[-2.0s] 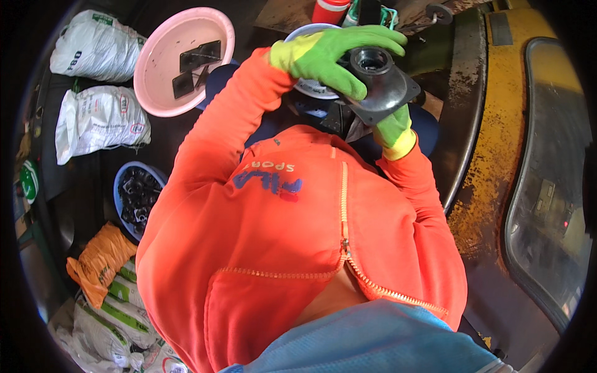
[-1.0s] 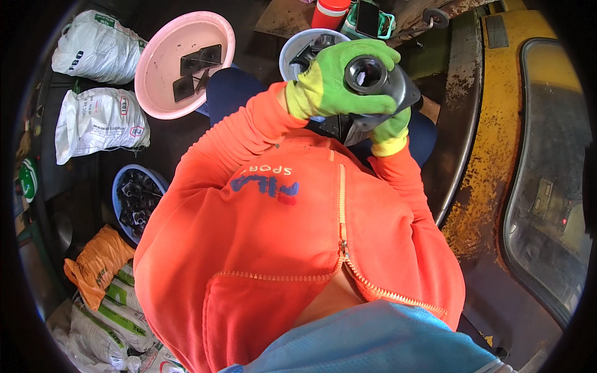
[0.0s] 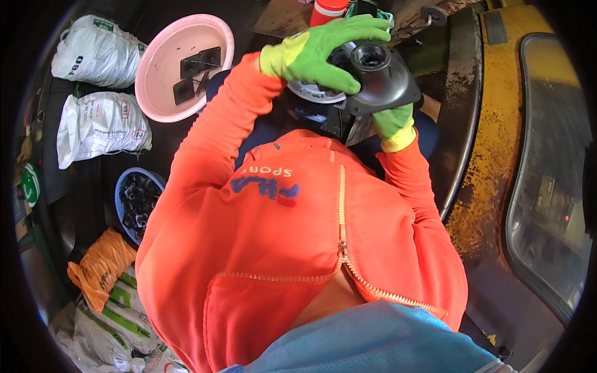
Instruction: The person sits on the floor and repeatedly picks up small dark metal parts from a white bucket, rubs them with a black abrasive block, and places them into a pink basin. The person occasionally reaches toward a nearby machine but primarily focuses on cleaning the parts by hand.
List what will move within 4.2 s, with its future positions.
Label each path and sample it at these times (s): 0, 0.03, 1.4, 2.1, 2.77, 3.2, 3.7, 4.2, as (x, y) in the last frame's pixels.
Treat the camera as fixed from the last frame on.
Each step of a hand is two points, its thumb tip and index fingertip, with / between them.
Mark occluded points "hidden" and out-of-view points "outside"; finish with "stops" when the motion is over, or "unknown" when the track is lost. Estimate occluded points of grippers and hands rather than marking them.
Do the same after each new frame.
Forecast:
black flanged cone-shaped part: (380, 78) (377, 76) (379, 89) (355, 130) (367, 63) (324, 66) (327, 65) (330, 51)
small black-handled trimming knife: hidden hidden hidden hidden (406, 71) (381, 73) (362, 71) (354, 73)
left hand: (362, 87)/(394, 36) (368, 90)/(394, 43) (385, 103)/(390, 66) (333, 152)/(384, 133) (347, 53)/(347, 25) (304, 37)/(343, 48) (317, 45)/(346, 41) (324, 54)/(339, 15)
right hand: (341, 84)/(352, 56) (342, 83)/(355, 56) (351, 82)/(360, 59) (364, 131)/(332, 131) (386, 75)/(380, 61) (379, 76)/(373, 65) (365, 82)/(362, 65) (355, 82)/(352, 67)

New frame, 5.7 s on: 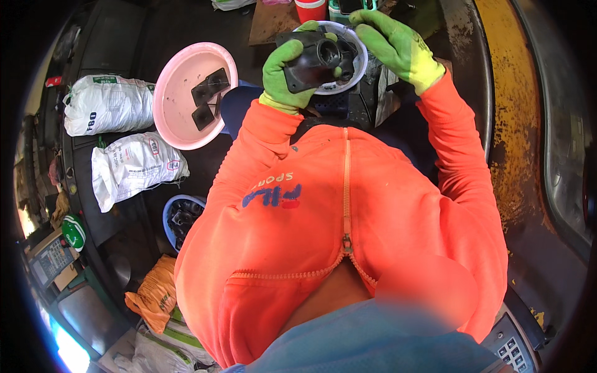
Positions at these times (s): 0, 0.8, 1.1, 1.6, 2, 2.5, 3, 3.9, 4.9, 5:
black flanged cone-shaped part: (314, 60) (299, 51) (295, 45) (300, 50) (255, 43) (209, 149) (195, 229) hidden hidden hidden
black flanged cone-shaped part: hidden hidden hidden hidden (338, 67) (338, 67) (338, 67) (338, 67) (331, 58) (330, 55)
small black-handled trimming knife: hidden (341, 56) (338, 56) (338, 69) (385, 22) hidden hidden (393, 29) hidden hidden
left hand: (294, 42)/(320, 27) (297, 64)/(297, 8) (302, 65)/outside (323, 77)/(287, 18) (236, 49)/(241, 7) (216, 149)/(208, 148) (203, 220)/(201, 225) (305, 54)/(304, 47) (342, 67)/(332, 36) (342, 65)/(334, 36)
right hand: (354, 40)/(347, 27) (345, 69)/(338, 54) (340, 76)/(332, 58) (341, 72)/(324, 84) (385, 10)/(362, 16) (352, 55)/(354, 55) (359, 55)/(361, 58) (392, 34)/(390, 32) (356, 51)/(342, 56) (352, 58)/(340, 65)

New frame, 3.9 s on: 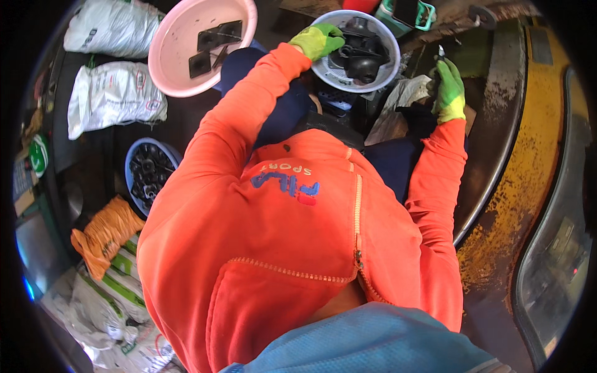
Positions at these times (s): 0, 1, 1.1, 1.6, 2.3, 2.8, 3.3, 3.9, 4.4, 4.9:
black flanged cone-shaped part: (362, 65) (369, 56) (370, 52) (391, 90) (405, 84) (405, 93) (383, 113) (405, 85) (389, 101) (402, 100)
left hand: (337, 39)/(338, 32) (380, 72)/(387, 35) (382, 71)/(392, 37) (398, 111)/(421, 86) (390, 96)/(432, 73) (413, 116)/(433, 83) (377, 142)/(416, 124) (414, 106)/(427, 72) (387, 127)/(417, 107) (391, 116)/(436, 96)
right hand: (438, 61)/(435, 57) (400, 62)/(382, 60) (392, 66)/(373, 67) (367, 91)/(379, 60) (368, 95)/(388, 56) (385, 91)/(397, 61) (362, 122)/(377, 80) (378, 80)/(395, 58) (358, 121)/(368, 84) (368, 101)/(387, 64)

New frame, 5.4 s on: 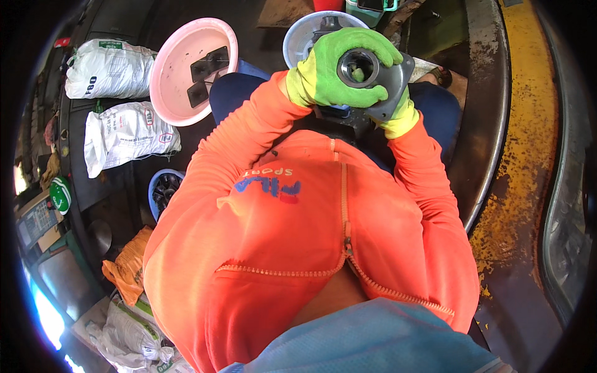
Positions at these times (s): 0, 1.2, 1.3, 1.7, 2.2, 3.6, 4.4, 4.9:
black flanged cone-shaped part: (371, 78) (369, 89) (368, 100) (339, 43) (332, 59) (320, 39) (318, 69) (305, 53)
small black-handled trimming knife: hidden hidden hidden (387, 56) (381, 47) (346, 65) (337, 75) (348, 49)
left hand: (378, 94)/(388, 66) (376, 105)/(388, 74) (369, 122)/(387, 94) (349, 66)/(362, 29) (302, 28)/(345, 34) (327, 60)/outside (289, 43)/(337, 27) (289, 44)/(319, 15)
right hand: (347, 87)/(346, 58) (349, 104)/(342, 70) (348, 116)/(339, 86) (382, 44)/(363, 39) (366, 44)/(369, 32) (352, 68)/(333, 77) (356, 64)/(331, 49) (351, 60)/(344, 42)

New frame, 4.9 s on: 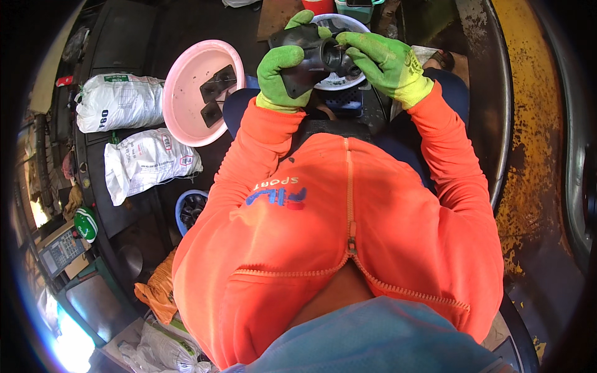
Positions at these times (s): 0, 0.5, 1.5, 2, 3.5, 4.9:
black flanged cone-shaped part: (304, 58) (290, 50) (264, 45) (194, 140) hidden hidden
small black-handled trimming knife: (343, 48) (337, 62) (339, 51) (335, 48) hidden hidden
left hand: (287, 52)/(310, 20) (287, 68)/outside (276, 61)/(238, 12) (188, 150)/(188, 143) (327, 64)/(335, 67) (292, 63)/(301, 63)
right hand: (348, 57)/(338, 41) (339, 74)/(329, 60) (346, 37)/(321, 51) (331, 59)/(334, 46) unknown

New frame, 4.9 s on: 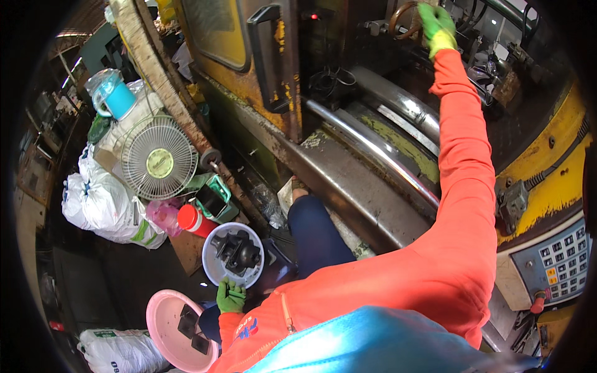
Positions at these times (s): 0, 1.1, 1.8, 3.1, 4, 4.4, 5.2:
small black-handled trimming knife: hidden hidden (184, 351) (236, 276) (237, 282) stops
yellow sliding machine door with window: (233, 42) (233, 42) (228, 48) (205, 113) (255, 124) (232, 176) (232, 176)
small black molded scrap with stem: hidden (335, 24) (182, 344) (181, 353) stops
left hand: (219, 282)/(225, 278) (236, 214)/(242, 200) (190, 344)/(195, 344) (244, 279)/(247, 271) (244, 284)/(248, 278) stops
right hand: (416, 7)/(417, 11) (370, 49)/(359, 37) (267, 77)/(278, 67) (338, 130)/(366, 101) (431, 124)/(465, 102) (434, 126)/(466, 104) (433, 127)/(472, 109)

